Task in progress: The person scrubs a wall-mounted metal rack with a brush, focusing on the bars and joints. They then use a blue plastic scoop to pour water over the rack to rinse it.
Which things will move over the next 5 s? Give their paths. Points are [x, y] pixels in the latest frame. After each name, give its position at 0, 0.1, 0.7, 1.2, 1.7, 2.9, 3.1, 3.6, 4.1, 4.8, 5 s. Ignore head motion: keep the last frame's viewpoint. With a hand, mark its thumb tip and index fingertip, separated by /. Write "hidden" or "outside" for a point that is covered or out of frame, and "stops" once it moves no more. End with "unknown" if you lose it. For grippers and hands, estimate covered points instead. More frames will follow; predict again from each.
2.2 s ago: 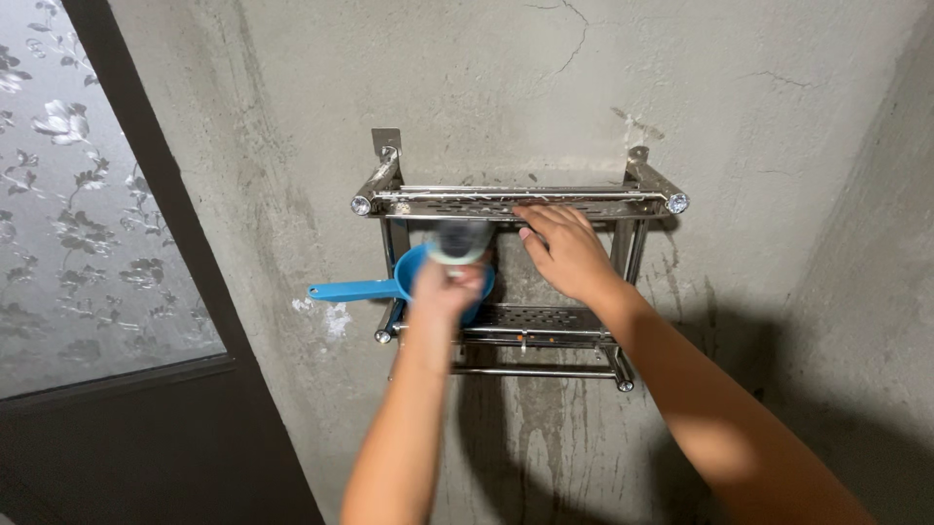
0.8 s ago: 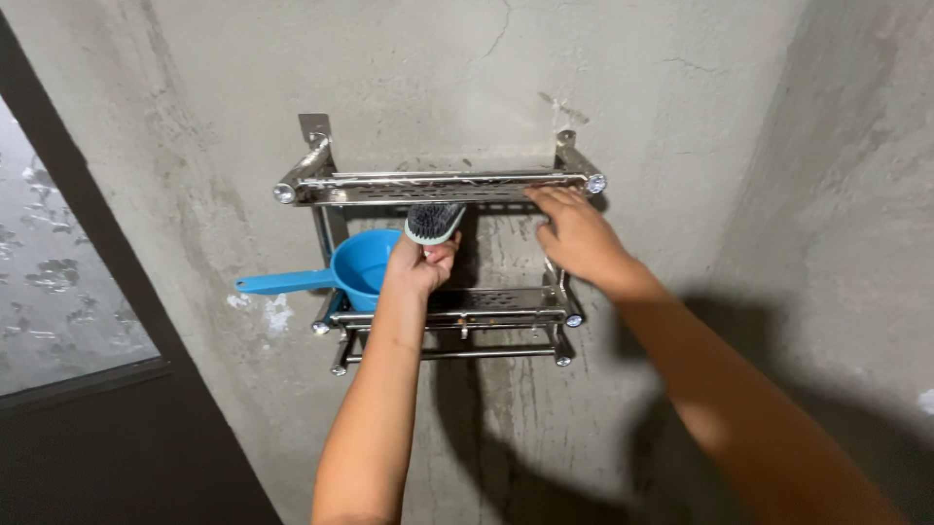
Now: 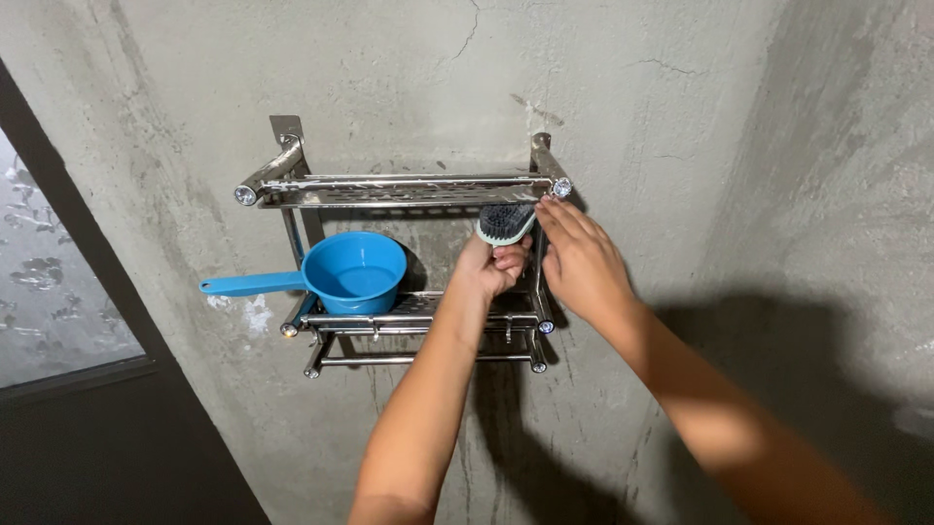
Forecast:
mint green scrub brush: [506, 223] [500, 228] [476, 228] [470, 243] [398, 221] [385, 190] [509, 193] [291, 202] [505, 190] [525, 190] [426, 197]
left hand: [486, 220]/[507, 224] [484, 218]/[510, 226] [480, 219]/[506, 224] [456, 237]/[464, 239] [414, 246]/[363, 224] [405, 225]/[336, 184] [513, 233]/[468, 171] [316, 233]/[239, 190] [495, 232]/[466, 169] [527, 222]/[490, 165] [435, 230]/[382, 176]

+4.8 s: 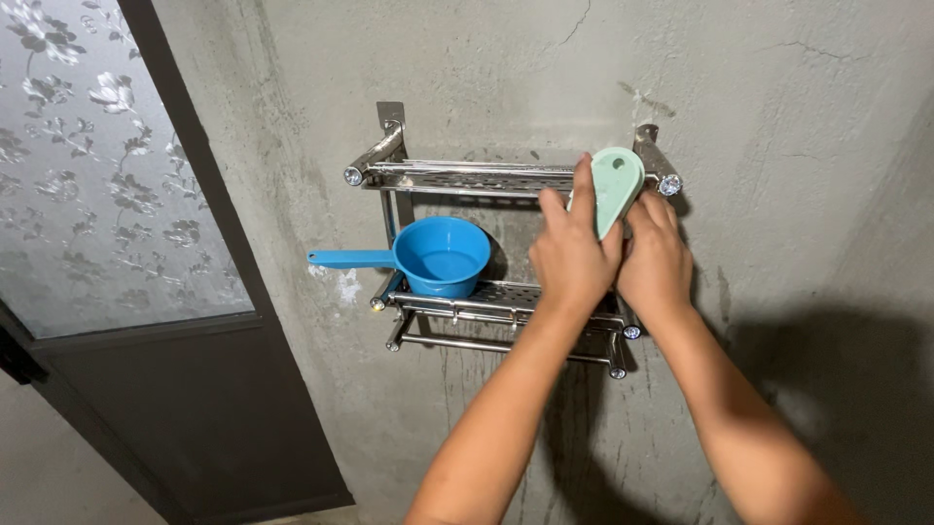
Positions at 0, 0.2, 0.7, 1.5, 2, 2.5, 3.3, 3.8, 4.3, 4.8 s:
mint green scrub brush: [613, 185] [510, 187] [551, 187] [644, 185] [659, 208] [609, 228] [548, 275] [538, 295] [530, 294] [525, 293]
left hand: [611, 219]/[579, 158] [515, 220]/[470, 163] [555, 224]/[519, 161] [618, 222]/[641, 163] [615, 228]/[658, 175] [591, 258]/[605, 197] [547, 292]/[565, 258] [533, 316]/[558, 286] [524, 314]/[549, 287] [519, 305]/[526, 293]
right hand: [625, 233]/[624, 198] [633, 243]/[616, 197] [627, 247]/[613, 198] [702, 214]/[687, 171] [681, 201]/[665, 163] [699, 224]/[677, 170] [607, 328]/[625, 293] [608, 324]/[619, 298] stops

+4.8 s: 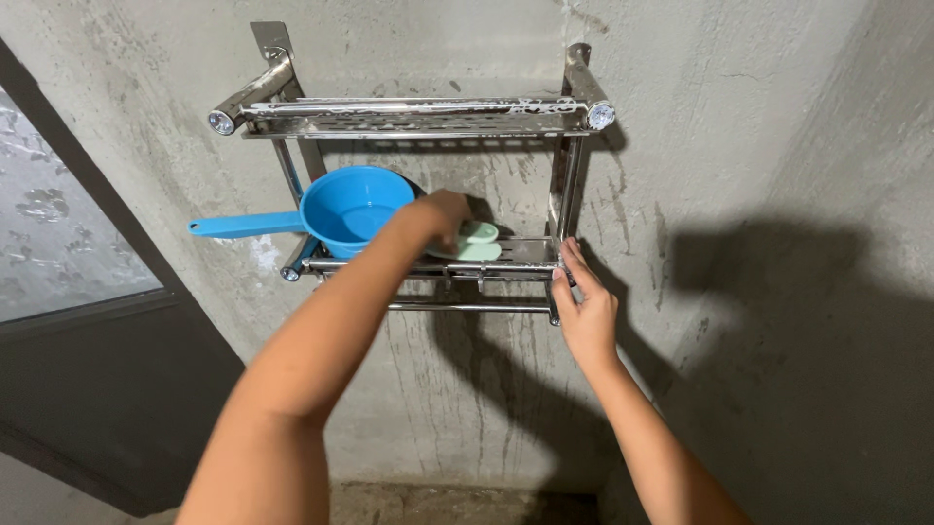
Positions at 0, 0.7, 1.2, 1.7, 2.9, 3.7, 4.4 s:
mint green scrub brush: [471, 241] [494, 232] [501, 229] [518, 236] [434, 182] [380, 209] [415, 214]
left hand: [465, 254]/[472, 240] [480, 243]/[478, 224] [481, 248]/[484, 227] [484, 250]/[489, 219] [434, 185]/[410, 166] [369, 206]/[371, 207] [408, 216]/[400, 199]
right hand: [558, 273]/[566, 245] [559, 270]/[567, 244] [560, 270]/[568, 244] [560, 271]/[567, 246] [490, 320]/[502, 271] [461, 312]/[457, 271] [505, 310]/[493, 267]

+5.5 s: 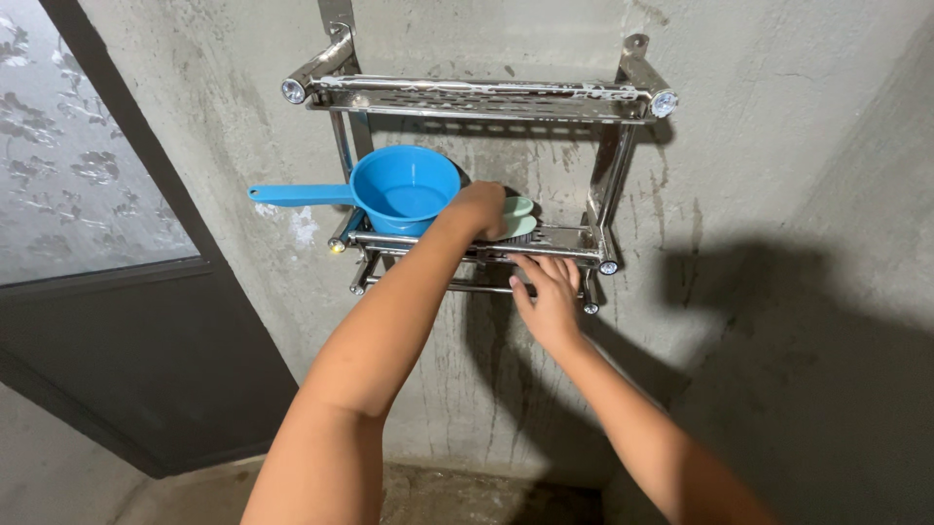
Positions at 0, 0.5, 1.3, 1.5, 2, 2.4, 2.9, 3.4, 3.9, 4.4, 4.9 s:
mint green scrub brush: [508, 219] [508, 226] [542, 230] [532, 224] [523, 225] [531, 224] [534, 223] [524, 220] [574, 153] [439, 131] [497, 137]
left hand: [495, 227]/[491, 212] [482, 239]/[488, 228] [515, 240]/[518, 226] [519, 227]/[524, 212] [502, 229]/[511, 215] [514, 236]/[550, 202] [521, 236]/[549, 199] [519, 234]/[526, 192] [574, 140]/[594, 138] [431, 118]/[453, 126] [483, 125]/[496, 133]
right hand: [515, 280]/[513, 257] [494, 273]/[498, 264] [492, 271]/[493, 260] [494, 274]/[492, 262] [525, 285]/[526, 273] [539, 293]/[538, 283] [545, 298]/[545, 289] [570, 256]/[564, 239] [593, 156]/[584, 110] [585, 141]/[581, 109] [572, 142]/[572, 114]

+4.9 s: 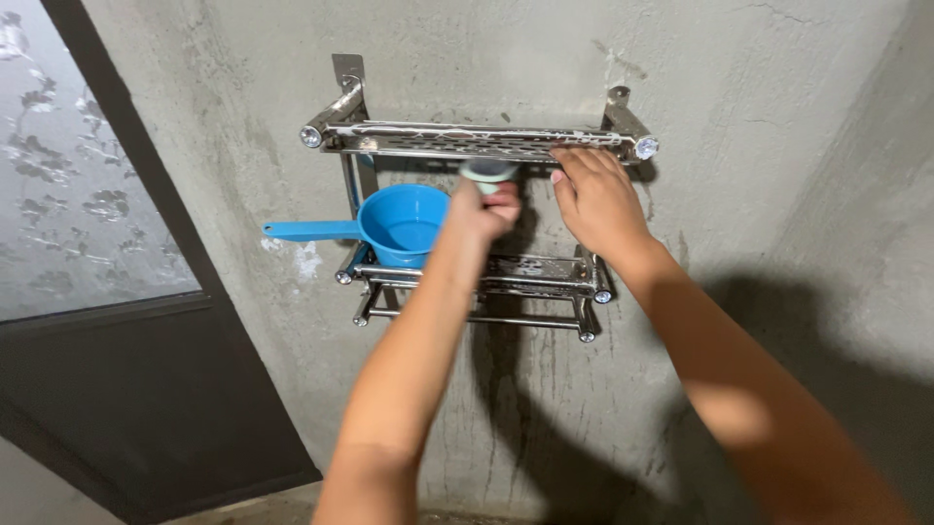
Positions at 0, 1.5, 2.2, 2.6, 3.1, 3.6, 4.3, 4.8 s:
mint green scrub brush: [489, 171] [473, 172] [414, 178] [461, 178] [424, 179] [398, 183] [391, 46] [429, 108]
left hand: [475, 159]/[487, 167] [443, 161]/[459, 171] [399, 171]/[424, 190] [437, 173]/[445, 196] [391, 177]/[404, 197] [381, 179]/[393, 198] [388, 64]/[377, 20] [409, 128]/[404, 112]
right hand: [557, 175]/[557, 150] [515, 163]/[514, 144] [535, 173]/[534, 146] [570, 184]/[567, 148] [575, 185]/[567, 147] [577, 185]/[569, 146] [514, 185]/[508, 147] [515, 193]/[510, 151]

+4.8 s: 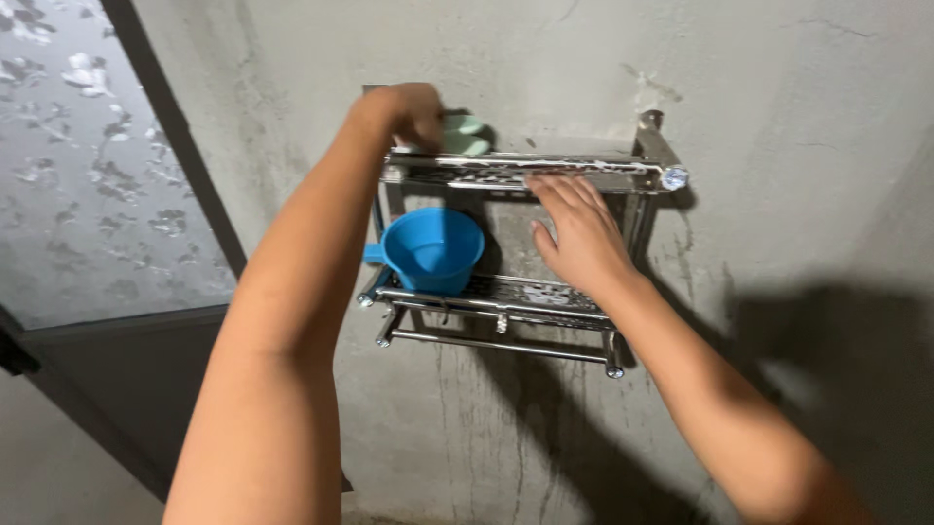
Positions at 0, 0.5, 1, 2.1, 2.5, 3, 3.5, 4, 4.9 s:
mint green scrub brush: [455, 136] [578, 141] [605, 141] [508, 134] [522, 139] [607, 140] [549, 134] [439, 134] [581, 137]
left hand: [435, 156]/[431, 140] [546, 159]/[582, 129] [582, 160]/[607, 124] [485, 155]/[506, 117] [498, 164]/[518, 135] [589, 160]/[595, 133] [530, 152]/[538, 122] [440, 148]/[437, 122] [557, 156]/[560, 116]
right hand: [537, 222]/[531, 179] [641, 153]/[637, 137] [653, 158]/[640, 130] [658, 156]/[650, 125] [657, 158]/[649, 128] [661, 156]/[653, 126] [662, 155]/[657, 125] [669, 155]/[663, 126] [657, 156]/[656, 151]

